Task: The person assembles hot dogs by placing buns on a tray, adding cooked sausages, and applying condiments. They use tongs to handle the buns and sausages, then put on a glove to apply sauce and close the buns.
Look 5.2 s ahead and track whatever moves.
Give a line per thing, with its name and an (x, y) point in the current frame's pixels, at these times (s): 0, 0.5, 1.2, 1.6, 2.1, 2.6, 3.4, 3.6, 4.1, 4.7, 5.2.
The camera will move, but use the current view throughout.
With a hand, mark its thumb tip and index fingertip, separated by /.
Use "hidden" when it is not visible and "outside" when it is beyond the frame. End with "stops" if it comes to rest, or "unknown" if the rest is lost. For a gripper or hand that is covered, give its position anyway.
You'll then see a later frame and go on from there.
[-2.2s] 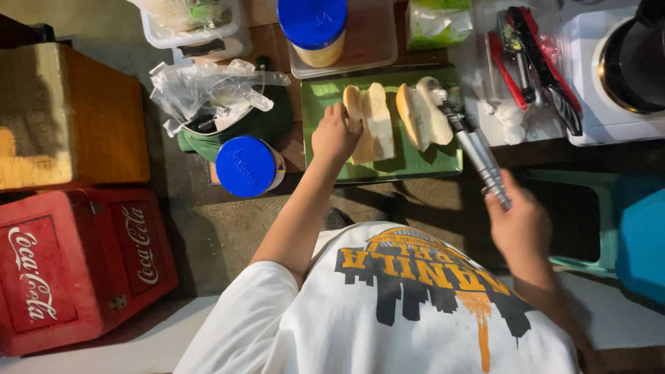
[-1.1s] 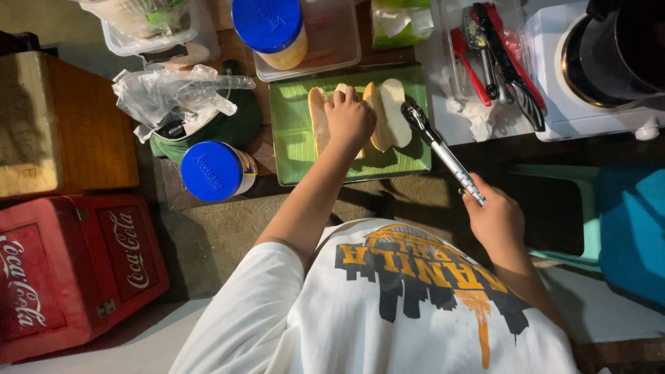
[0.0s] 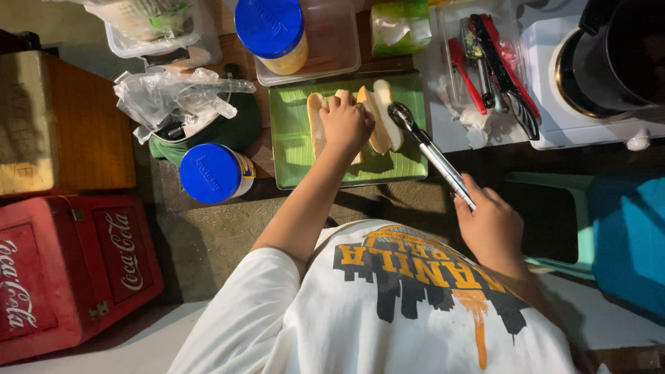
metal tongs with black tips: (432, 155) (427, 154) (431, 155) (430, 155) (445, 134) (447, 154) (416, 151) (420, 150) (414, 146) (436, 140) (411, 151)
yellow plastic tray: hidden hidden hidden hidden hidden outside outside outside outside outside (272, 9)
split hot dog bun: (380, 117) (382, 120) (381, 121) (382, 123) (382, 123) (382, 123) (376, 108) (376, 110) (379, 106) (392, 107) (394, 107)
left hand: (368, 116)/(360, 115) (377, 118)/(369, 115) (366, 120)/(358, 122) (368, 124)/(353, 114) outside outside outside outside outside (158, 41)/(162, 20) (165, 69)/(166, 43)
right hand: (457, 199)/(463, 177) (452, 196)/(458, 174) (458, 199)/(466, 176) (457, 194)/(465, 172) (468, 184)/(480, 161) (463, 200)/(476, 181) (440, 196)/(449, 174) (441, 192)/(452, 171) (438, 191)/(450, 161) (453, 187)/(466, 164) (433, 196)/(447, 169)

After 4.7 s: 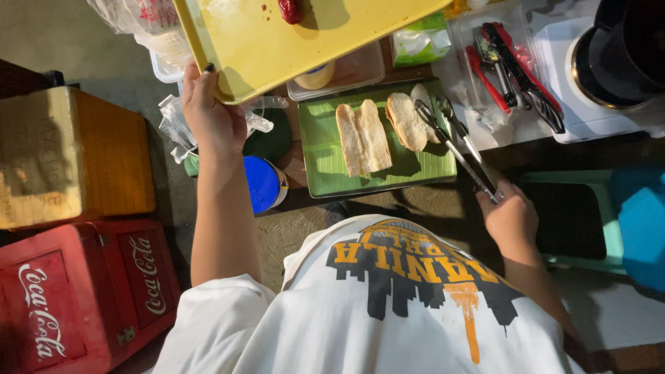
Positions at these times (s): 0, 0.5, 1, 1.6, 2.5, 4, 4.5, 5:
metal tongs with black tips: (459, 149) (435, 159) (437, 158) (470, 155) (463, 170) (478, 183) (475, 163) (486, 164)
yellow plastic tray: (301, 26) (311, 36) (320, 41) (316, 48) (310, 55) (329, 47) (324, 51) (317, 55)
red glazed sausage: hidden (378, 8) (377, 13) (371, 18) (356, 21) (366, 27) (359, 34) (353, 37)
red glazed sausage: (290, 9) (289, 24) (292, 29) (275, 37) (259, 45) (275, 52) (269, 62) (266, 64)
split hot dog bun: (412, 118) (414, 119) (418, 118) (418, 123) (414, 127) (423, 121) (424, 121) (430, 119)
left hand: (210, 70)/(214, 51) (214, 95)/(216, 72) (221, 102)/(224, 83) (219, 109)/(221, 86) (224, 118)/(223, 99) (229, 117)/(231, 98) (226, 128)/(227, 107) (225, 129)/(225, 110)
right hand: (478, 193)/(490, 170) (460, 202)/(471, 175) (467, 205)/(473, 181) (497, 205)/(502, 190) (482, 213)/(492, 203) (509, 217)/(506, 227) (504, 197)/(491, 197) (499, 207)/(511, 198)

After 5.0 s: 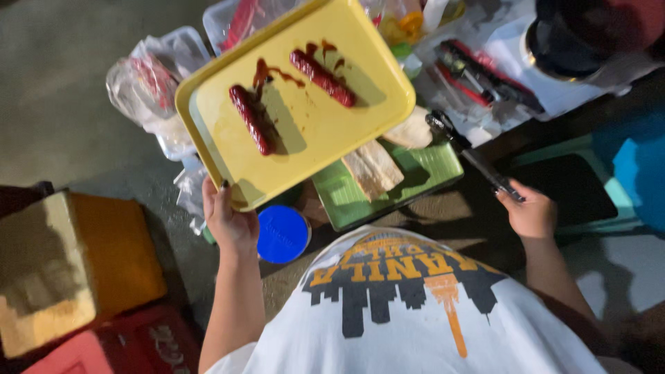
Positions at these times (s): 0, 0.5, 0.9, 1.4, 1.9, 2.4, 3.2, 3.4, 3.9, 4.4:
metal tongs with black tips: (475, 158) (465, 180) (449, 141) (437, 152) (440, 150) (444, 131) (424, 146) (422, 148) (425, 151) (425, 153)
yellow plastic tray: (295, 101) (294, 105) (290, 110) (295, 110) (298, 109) (278, 125) (286, 130) (287, 129) (290, 123) (290, 121)
red glazed sausage: (323, 78) (321, 79) (315, 80) (317, 83) (323, 82) (297, 93) (304, 98) (304, 96) (310, 93) (311, 91)
red glazed sausage: (250, 121) (250, 122) (244, 125) (248, 128) (252, 127) (238, 148) (248, 156) (248, 153) (251, 147) (250, 144)
split hot dog bun: (410, 130) (407, 136) (406, 133) (409, 131) (411, 132) (400, 125) (391, 132) (392, 133) stops
left hand: (226, 188)/(222, 170) (224, 187)/(221, 171) (223, 193)/(218, 177) (225, 195)/(222, 178) (228, 197)/(225, 178) (228, 217)/(220, 200) (238, 223)/(231, 210) (237, 221)/(231, 207) (236, 215)/(229, 200) (235, 212)/(228, 196)
right hand: (499, 194)/(508, 184) (498, 199)/(504, 181) (474, 170)/(483, 151) (467, 182)/(478, 160) (469, 183)/(476, 160) (479, 164)/(481, 156) (449, 177)/(451, 167) (449, 183)/(456, 167) (452, 187)/(458, 174) (448, 190)/(458, 171)

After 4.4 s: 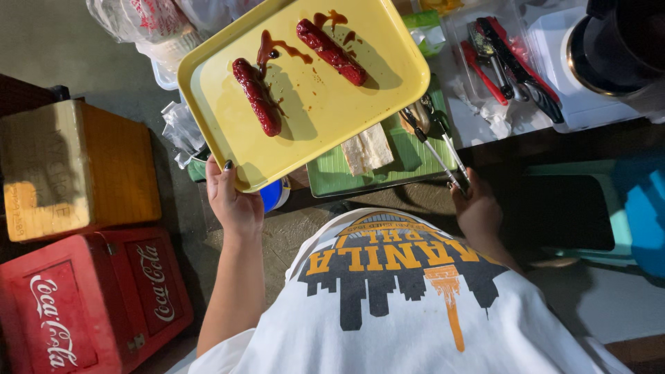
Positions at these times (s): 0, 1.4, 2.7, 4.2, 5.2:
metal tongs with black tips: (439, 145) (440, 138) (419, 87) (436, 103) (372, 89)
yellow plastic tray: (303, 81) (304, 83) (303, 93) (276, 113) (242, 127)
red glazed sausage: (331, 52) (332, 53) (356, 49) (420, 101) (420, 101)
red glazed sausage: (257, 98) (259, 101) (273, 119) (249, 141) (317, 65)
split hot dog bun: (415, 117) (412, 117) (424, 99) stops
left hand: (229, 167)/(224, 148) (231, 169)/(228, 152) (260, 184)/(251, 169) (246, 204)/(235, 190) (223, 216)/(213, 204)
right hand: (452, 189)/(468, 171) (459, 181)/(468, 164) (480, 145)/(485, 120) (465, 157)/(473, 134) (426, 158)/(421, 131)

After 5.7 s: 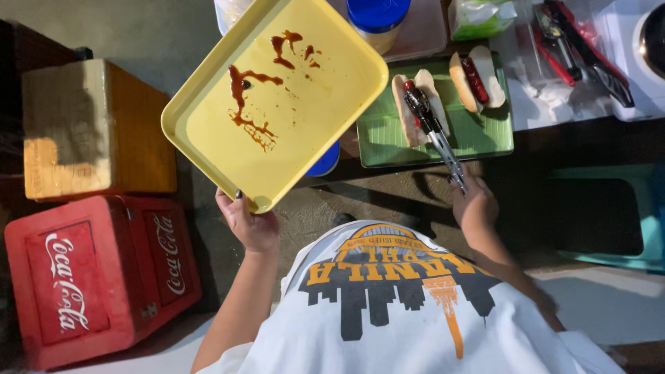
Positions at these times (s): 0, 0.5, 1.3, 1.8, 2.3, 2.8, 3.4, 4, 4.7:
metal tongs with black tips: (436, 137) (447, 138) (447, 140) (473, 125) outside outside outside outside (587, 39)
yellow plastic tray: (274, 99) (288, 90) (291, 80) (332, 53) (448, 16) outside outside outside outside
red glazed sausage: (417, 104) (431, 102) (419, 115) stops
left hand: (242, 196)/(228, 179) (242, 187)/(232, 169) (241, 176)/(232, 156) (264, 154)/(256, 132) (359, 118)/(351, 97) outside outside outside (346, 136)/(335, 117)
right hand: (456, 184)/(462, 164) (458, 186)/(471, 165) (461, 185)/(467, 179) (475, 183)/(483, 175) (619, 181)/(645, 159) outside outside outside (609, 100)/(629, 67)

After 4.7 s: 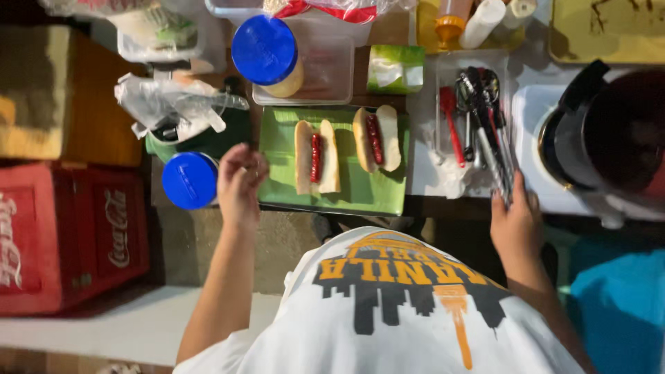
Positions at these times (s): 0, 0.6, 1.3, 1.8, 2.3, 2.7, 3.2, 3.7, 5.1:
left hand: (248, 165)/(244, 145) (301, 181)/(305, 163) (308, 179)/(309, 163) (297, 176)/(300, 159) (298, 167)/(300, 150) (299, 170)/(300, 153) (299, 171)/(301, 154) (299, 168)/(301, 151) (288, 169)/(288, 147)
right hand: (495, 195)/(517, 170) (404, 192)/(404, 177) (367, 196)/(368, 176) (404, 222)/(402, 205) (419, 223)/(418, 207) (394, 205)/(389, 189) (397, 206)/(395, 190) (419, 195)/(423, 177) (390, 188)/(391, 165)

